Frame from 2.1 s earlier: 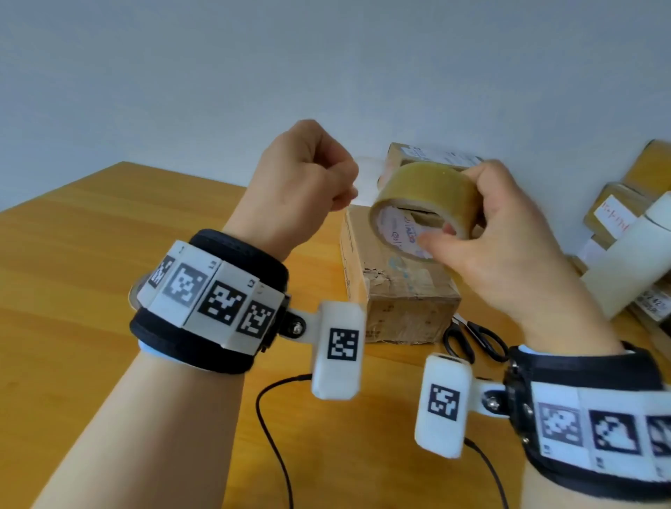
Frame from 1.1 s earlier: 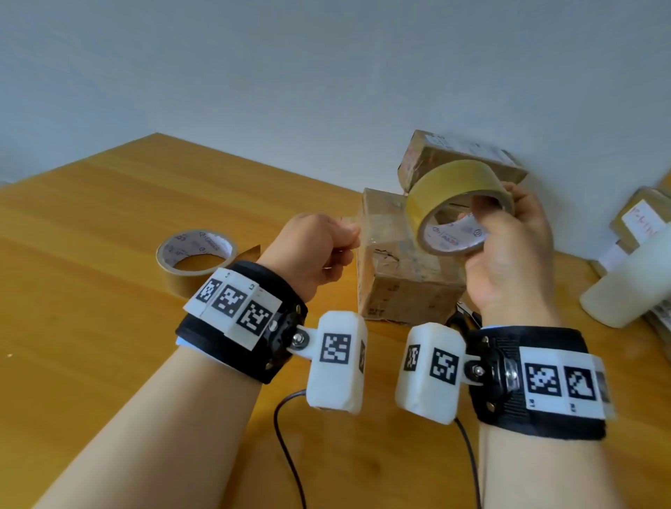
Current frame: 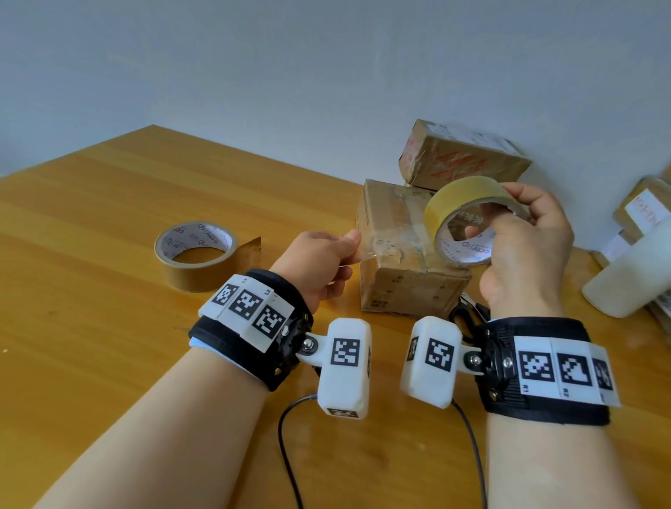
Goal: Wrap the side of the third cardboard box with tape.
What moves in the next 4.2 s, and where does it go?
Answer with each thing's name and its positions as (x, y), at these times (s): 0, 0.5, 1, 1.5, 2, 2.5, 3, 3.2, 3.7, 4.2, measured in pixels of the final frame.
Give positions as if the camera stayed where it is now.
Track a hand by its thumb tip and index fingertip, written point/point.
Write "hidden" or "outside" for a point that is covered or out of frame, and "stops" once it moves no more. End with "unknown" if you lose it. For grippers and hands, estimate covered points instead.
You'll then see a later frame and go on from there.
yellowish clear tape roll: (474, 220) (472, 223) (471, 225) (473, 225) (469, 224) (438, 214) (414, 209) (409, 208) (402, 207) (397, 206)
long cardboard box with shipping label: (409, 250) (409, 250) (409, 250) (409, 250) (410, 250) (391, 247) (372, 239) (371, 240) (363, 236) (360, 236)
left hand: (358, 232)/(357, 247) (367, 248)/(367, 264) (366, 242)/(365, 257) (367, 248)/(360, 257) (357, 267)/(366, 262) (357, 234)/(352, 236) (374, 239)/(332, 203) (377, 241)/(338, 212) (364, 232)/(318, 193) (361, 230)/(322, 184)
right hand: (482, 213)/(499, 187) (476, 215)/(488, 195) (475, 215)/(473, 208) (476, 217)/(474, 210) (473, 212)/(470, 211) (438, 208)/(447, 203) (413, 193)/(421, 195) (411, 190)/(417, 197) (409, 188)/(413, 195) (401, 185)/(410, 192)

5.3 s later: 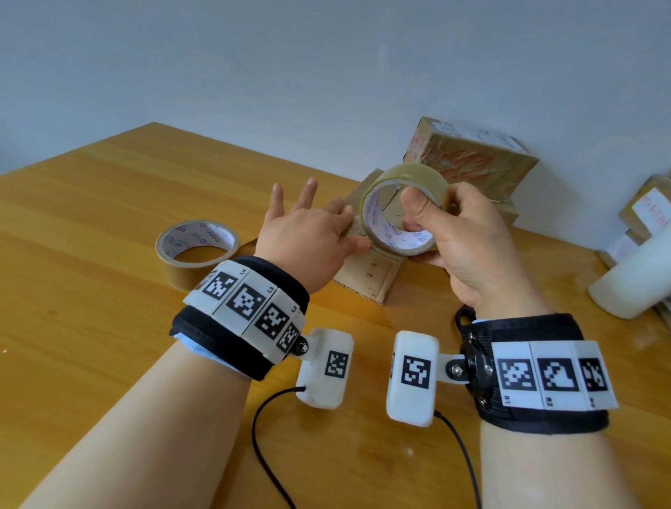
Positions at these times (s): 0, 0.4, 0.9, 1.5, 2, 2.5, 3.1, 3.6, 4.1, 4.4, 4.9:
yellowish clear tape roll: (405, 209) (402, 209) (400, 210) (402, 208) (399, 206) (414, 206) (430, 208) (418, 196) (406, 196) (411, 197) (427, 175)
long cardboard box with shipping label: (369, 239) (369, 241) (372, 243) (373, 240) (372, 236) (370, 237) (375, 238) (356, 229) (331, 237) (330, 240) (338, 242)
left hand: (369, 232)/(359, 204) (364, 232)/(367, 220) (356, 237)/(371, 233) (339, 250)/(362, 220) (334, 251)/(361, 239) (333, 245)/(336, 204) (326, 214)/(346, 161) (383, 227)/(389, 166) (396, 236)/(392, 212) (416, 254)/(392, 213) (407, 234)/(391, 198)
right hand: (403, 187)/(416, 193) (400, 183)/(414, 192) (400, 187)/(412, 189) (394, 219)/(426, 189) (397, 224)/(418, 190) (413, 221)/(423, 192) (424, 230)/(431, 216) (434, 218)/(441, 203) (440, 179)/(418, 206) (403, 196)/(398, 197) (413, 192)/(410, 178)

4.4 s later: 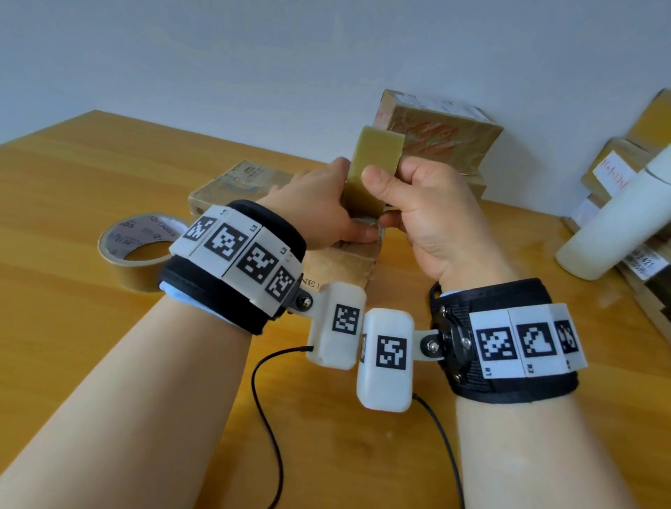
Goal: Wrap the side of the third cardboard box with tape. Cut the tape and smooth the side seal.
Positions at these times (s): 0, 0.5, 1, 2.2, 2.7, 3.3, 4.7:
yellowish clear tape roll: (374, 171) (388, 146) (404, 169) (394, 157) (389, 156) (393, 154) (369, 135)
long cardboard box with shipping label: (294, 224) (310, 222) stops
black-handled scissors: (436, 296) (436, 296) (436, 296) (449, 248) (473, 244) (437, 239) (469, 255)
left hand: (384, 232)/(358, 190) (374, 212)/(354, 175) (380, 202)/(381, 193) (378, 201)/(367, 189) (378, 199)/(367, 188) (379, 201)/(368, 188) (372, 181)/(360, 171)
right hand: (366, 171)/(361, 172) (375, 165)/(372, 151) (439, 150)/(420, 177) (453, 275)/(455, 251) (477, 297)/(457, 245) (433, 279)/(425, 233) (456, 274)/(463, 254)

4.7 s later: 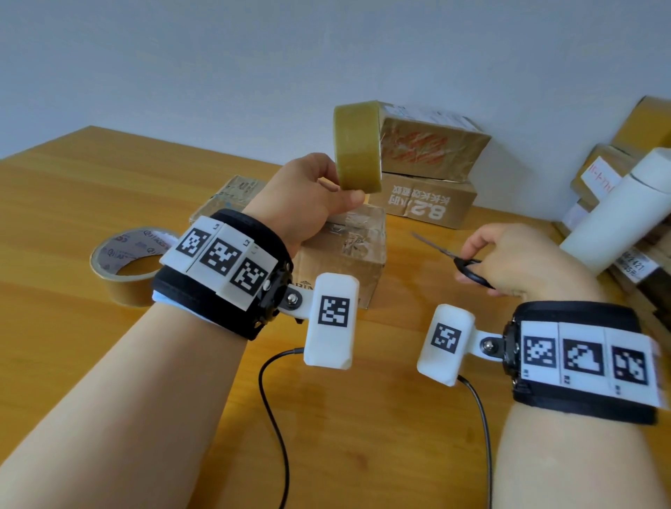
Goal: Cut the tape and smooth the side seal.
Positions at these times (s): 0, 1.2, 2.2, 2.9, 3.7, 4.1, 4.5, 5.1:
yellowish clear tape roll: (359, 147) (351, 129) (397, 152) (408, 152) (460, 228) (478, 254) stops
black-handled scissors: (459, 262) (427, 286) stops
left hand: (363, 192)/(351, 181) (371, 178)/(371, 161) (403, 188)/(382, 186) (402, 178)/(385, 183) (365, 241)/(351, 190) (361, 246)/(352, 192) (360, 246)/(352, 190) (365, 251)/(371, 226)
right hand: (448, 281)/(454, 262) (375, 174)/(378, 178) (437, 138)/(430, 160) (417, 153)/(413, 175) (353, 220)/(382, 216) (362, 230)/(382, 219) (356, 217)/(384, 218) (370, 222)/(388, 211)

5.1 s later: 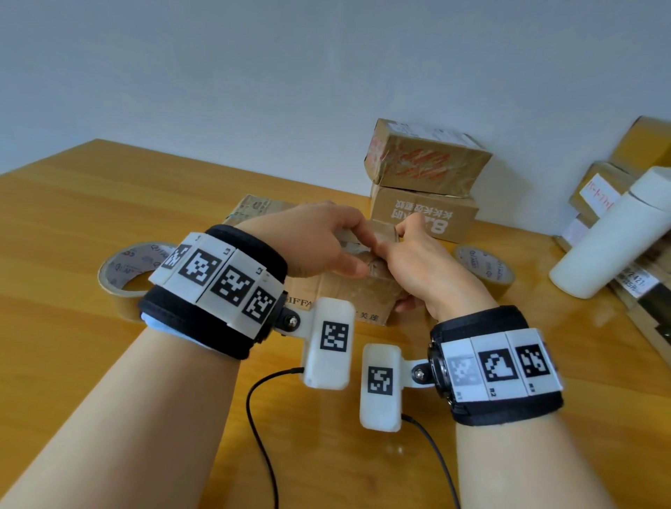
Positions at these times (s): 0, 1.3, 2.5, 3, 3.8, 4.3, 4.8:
long cardboard box with shipping label: (315, 258) (310, 257) (318, 248) (332, 251) (346, 252) (345, 248) (345, 258)
left hand: (372, 267)/(378, 243) (369, 283)/(394, 237) (360, 257)/(346, 209) (332, 254)/(320, 204) (329, 258)/(308, 179) (299, 253)/(276, 238) (293, 249)/(276, 212)
right hand: (376, 238)/(393, 226) (364, 257)/(378, 235) (381, 272)/(377, 212) (395, 262)/(389, 211) (465, 282)/(474, 250) (405, 238)/(416, 232) (416, 251)/(423, 265)

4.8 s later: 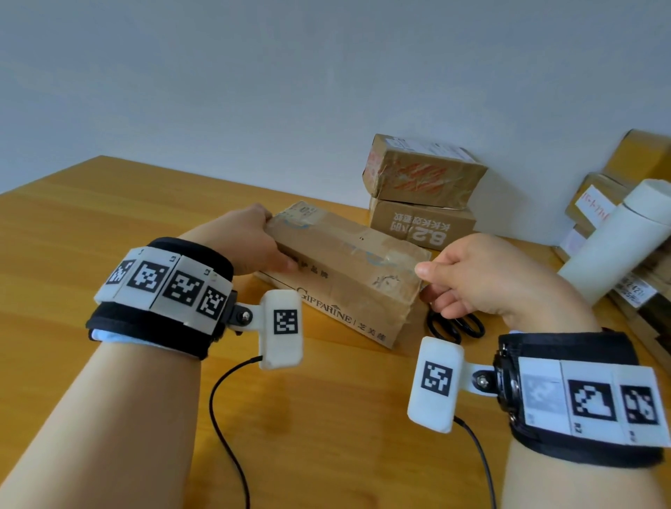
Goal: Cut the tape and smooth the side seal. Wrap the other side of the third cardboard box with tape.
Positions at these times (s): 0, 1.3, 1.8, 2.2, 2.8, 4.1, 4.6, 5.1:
long cardboard box with shipping label: (344, 273) (362, 214) (358, 207) (367, 199) (345, 199) (318, 257) (334, 258) (350, 251)
left hand: (293, 264)/(276, 227) (316, 202)/(275, 195) (306, 204)/(265, 187) (268, 127)/(281, 196) (265, 216)/(269, 187) (391, 297)/(357, 226) (364, 291)/(371, 236) (364, 273)/(373, 252)
right hand: (414, 265)/(421, 279) (469, 178)/(452, 212) (441, 177)/(452, 211) (440, 211)/(457, 194) (423, 225)/(431, 196) (376, 282)/(372, 256) (370, 275)/(374, 250) (468, 292)/(469, 267)

